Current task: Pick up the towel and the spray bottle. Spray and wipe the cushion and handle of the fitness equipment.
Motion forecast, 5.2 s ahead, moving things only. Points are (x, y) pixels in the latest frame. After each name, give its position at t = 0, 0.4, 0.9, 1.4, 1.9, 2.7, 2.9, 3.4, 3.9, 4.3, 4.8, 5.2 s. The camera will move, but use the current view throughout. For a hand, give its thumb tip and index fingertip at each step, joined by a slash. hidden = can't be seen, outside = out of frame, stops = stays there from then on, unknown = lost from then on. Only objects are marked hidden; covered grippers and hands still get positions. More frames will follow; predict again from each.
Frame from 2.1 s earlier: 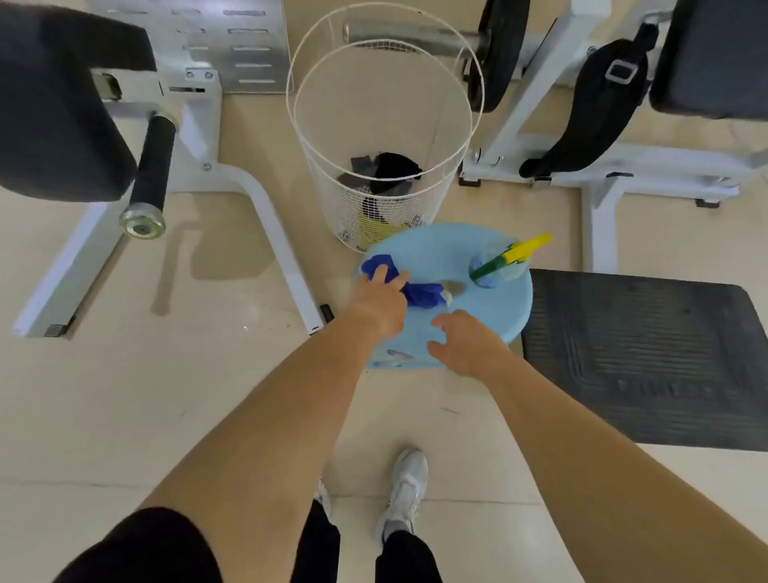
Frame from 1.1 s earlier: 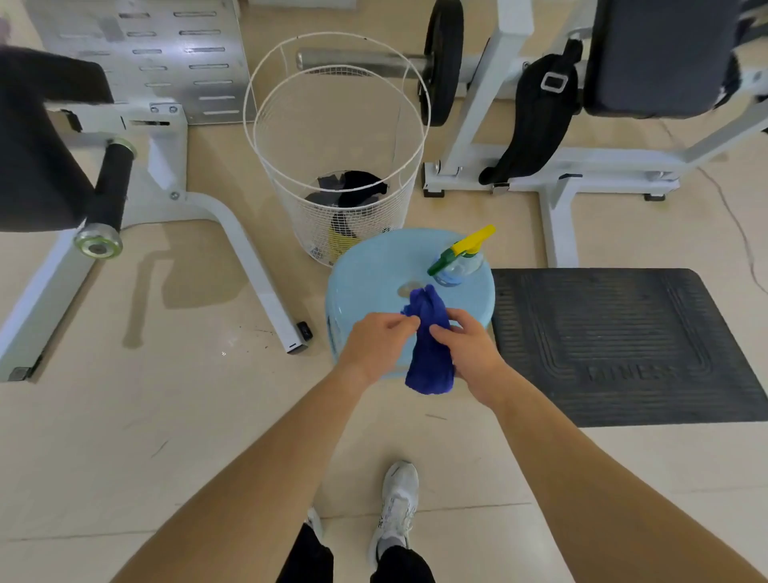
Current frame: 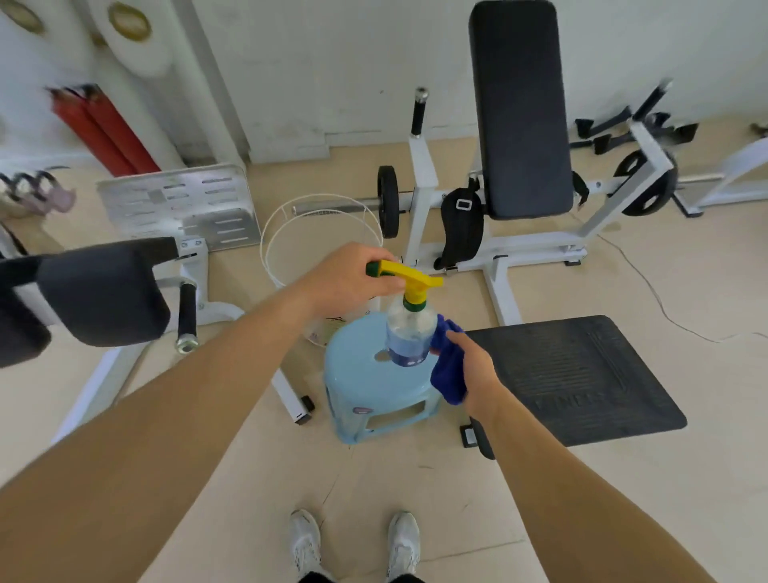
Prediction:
blue towel: (448, 363) (420, 340) (357, 274) (372, 106) (296, 288) outside outside outside outside outside outside outside
spray bottle with yellow and green trigger: (410, 320) (413, 245) (283, 109) (258, 62) (169, 122) outside outside outside outside outside outside outside
left hand: (403, 282)/(397, 285) (406, 108)/(431, 78) outside outside outside unknown
right hand: (445, 337)/(443, 339) (436, 268)/(378, 283) (310, 131)/(297, 155) (209, 176)/(361, 78) (172, 118)/(200, 137) unknown

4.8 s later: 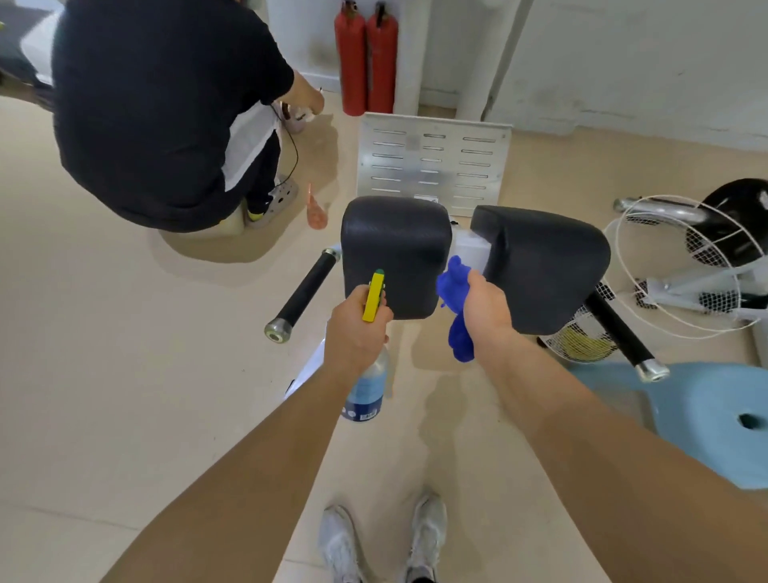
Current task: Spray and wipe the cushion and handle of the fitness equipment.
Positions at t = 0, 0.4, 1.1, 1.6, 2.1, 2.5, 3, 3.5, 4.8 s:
blue towel: (456, 303) (470, 257) (412, 291) (390, 227) (380, 239) (372, 268) (377, 257) (451, 255) (388, 304)
spray bottle with yellow and green trigger: (366, 370) (361, 381) (350, 349) (350, 352) (343, 371) (351, 369) (352, 370) (373, 378) (340, 400)
left hand: (381, 300)/(383, 302) (373, 304)/(376, 309) (361, 299)/(365, 278) (355, 292)/(360, 277) (346, 315)/(352, 304) (351, 314)/(358, 302) (355, 318)/(363, 314) (387, 327)/(392, 325) (348, 347)/(358, 343)
right hand: (473, 275)/(462, 287) (483, 249)/(474, 255) (400, 310)/(375, 290) (388, 224)/(383, 204) (382, 246)/(369, 222) (383, 285)/(357, 261) (389, 275)/(381, 258) (456, 272)/(460, 256) (407, 318)/(396, 315)

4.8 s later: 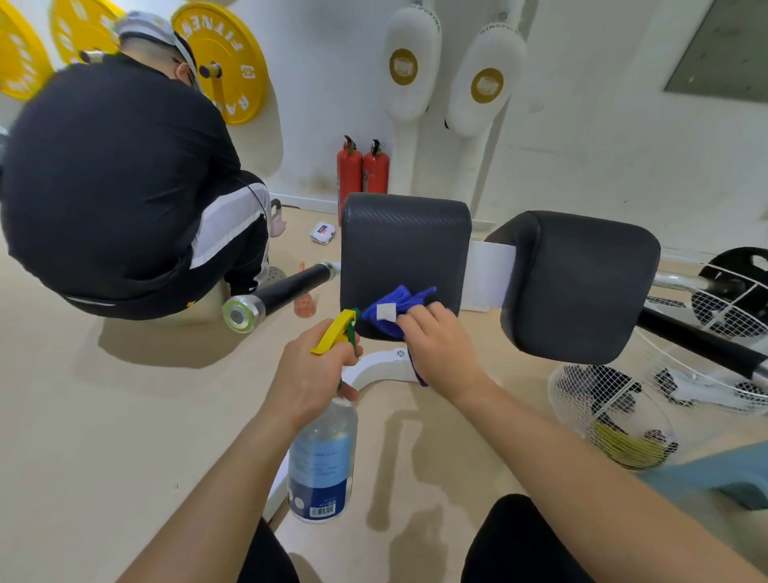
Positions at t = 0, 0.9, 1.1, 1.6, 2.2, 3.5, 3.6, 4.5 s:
blue towel: (396, 313) (408, 258) (437, 220) (433, 239) (433, 243) (387, 286) (375, 340) (432, 346)
spray bottle with yellow and green trigger: (323, 442) (305, 440) (331, 422) (405, 470) (403, 486) (401, 466) (393, 465) (355, 483)
left hand: (341, 353)/(357, 347) (331, 348)/(345, 340) (360, 333)/(374, 326) (400, 390)/(414, 381) (405, 408)/(405, 405) (389, 404)/(395, 383) (377, 402)/(385, 382) (342, 416)/(355, 396)
right hand: (420, 334)/(406, 327) (433, 262)/(428, 252) (455, 214)/(453, 205) (453, 245)/(445, 235) (450, 240)/(443, 230) (416, 299)/(404, 280) (406, 353)/(390, 342) (425, 355)/(437, 330)

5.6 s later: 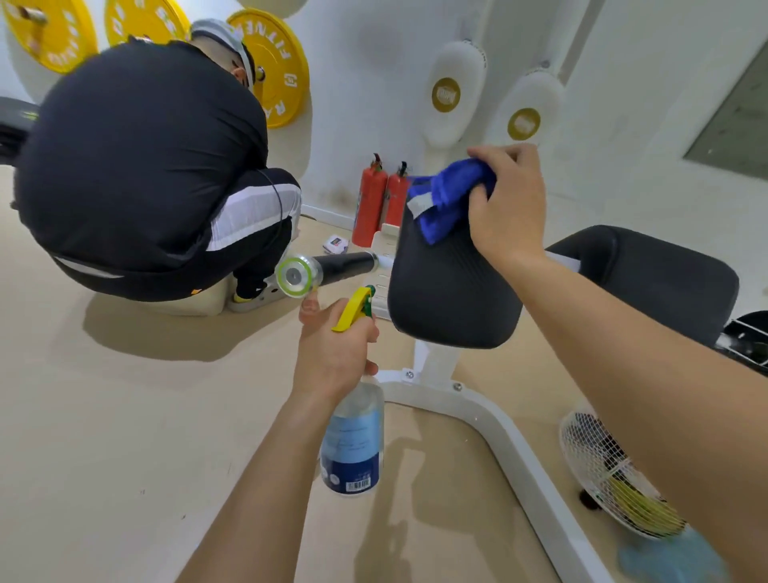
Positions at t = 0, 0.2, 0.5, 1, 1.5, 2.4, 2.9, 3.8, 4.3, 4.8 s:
blue towel: (448, 197) (393, 206) (405, 272) (394, 273) (521, 242) (626, 322) (532, 242) (515, 301) (546, 190) (482, 41)
spray bottle with yellow and green trigger: (353, 421) (344, 414) (333, 421) (333, 440) (416, 444) (522, 408) (510, 417) (433, 428) (395, 411) hidden
left hand: (371, 329)/(377, 326) (362, 328)/(365, 332) (348, 336)/(359, 334) (346, 351)/(364, 344) (431, 346)/(441, 337) (554, 306)/(558, 320) (549, 319)/(535, 317) (454, 325)/(454, 329) (407, 258)/(422, 258) outside/(216, 7)
right hand: (485, 180)/(475, 148) (413, 185)/(398, 168) (377, 313)/(378, 311) (378, 292)/(379, 289) (529, 265)/(536, 253) (624, 320)/(637, 335) (534, 259)/(540, 238) (520, 303)/(522, 313) (558, 180)/(554, 187) (499, 26)/(490, 47)

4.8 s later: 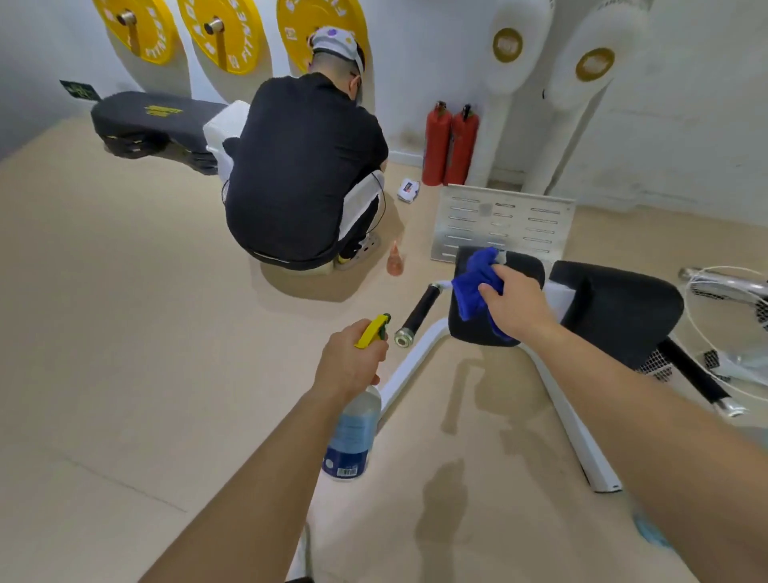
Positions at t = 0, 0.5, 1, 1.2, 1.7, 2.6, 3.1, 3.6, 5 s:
blue towel: (476, 285) (490, 288) (483, 293) (458, 298) (438, 293) (415, 296) (409, 318) (429, 282) (460, 111)
spray bottle with yellow and green trigger: (354, 421) (314, 329) (329, 294) (326, 279) (333, 269) (343, 269) (338, 263) (337, 255) (333, 116)
left hand: (376, 349)/(388, 346) (367, 299)/(374, 305) (377, 288)/(377, 292) (369, 277)/(371, 283) (375, 268)/(373, 274) (377, 264)/(383, 274) (372, 263)/(378, 271) (369, 253)/(377, 261) (386, 104)/(389, 107)
right hand: (483, 285)/(482, 280) (499, 287)/(503, 286) (489, 296)/(489, 298) (461, 302)/(456, 307) (439, 302)/(427, 303) (413, 308)/(435, 289) (417, 323)/(410, 331) (418, 301)/(433, 290) (474, 102)/(468, 123)

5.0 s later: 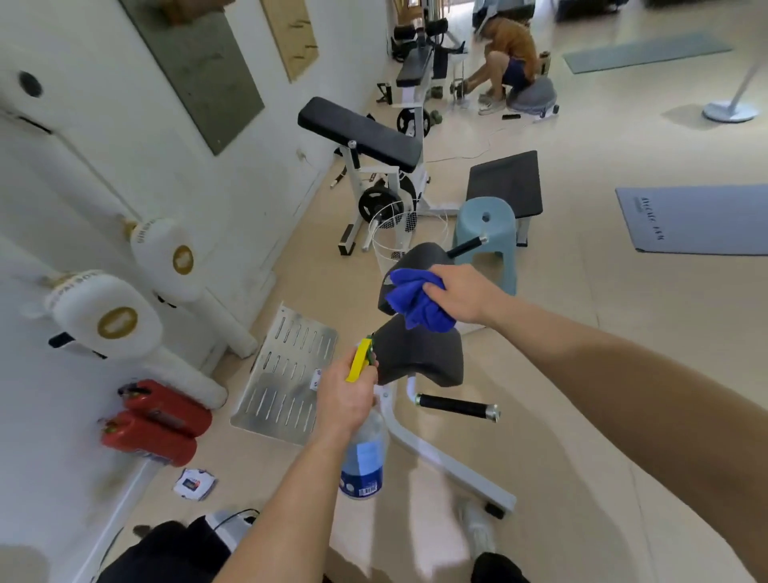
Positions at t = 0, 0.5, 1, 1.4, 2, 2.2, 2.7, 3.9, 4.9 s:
blue towel: (418, 298) (410, 282) (387, 309) (385, 307) (371, 357) (392, 319) (398, 311) (360, 349) (443, 320)
spray bottle with yellow and green trigger: (362, 442) (366, 370) (333, 373) (330, 383) (324, 378) (330, 375) (340, 371) (317, 383) (360, 368)
left hand: (369, 373)/(379, 368) (367, 317)/(375, 312) (350, 334)/(355, 338) (355, 352)/(351, 359) (344, 348)/(347, 351) (350, 345)/(351, 349) (361, 342)/(363, 346) (337, 354)/(339, 359) (390, 344)/(386, 345)
right hand: (425, 283)/(431, 293) (425, 274)/(421, 283) (393, 303)/(390, 297) (393, 300)/(392, 297) (387, 366)/(371, 360) (406, 321)/(396, 316) (413, 317)/(403, 310) (371, 354)/(367, 349) (450, 322)/(447, 319)

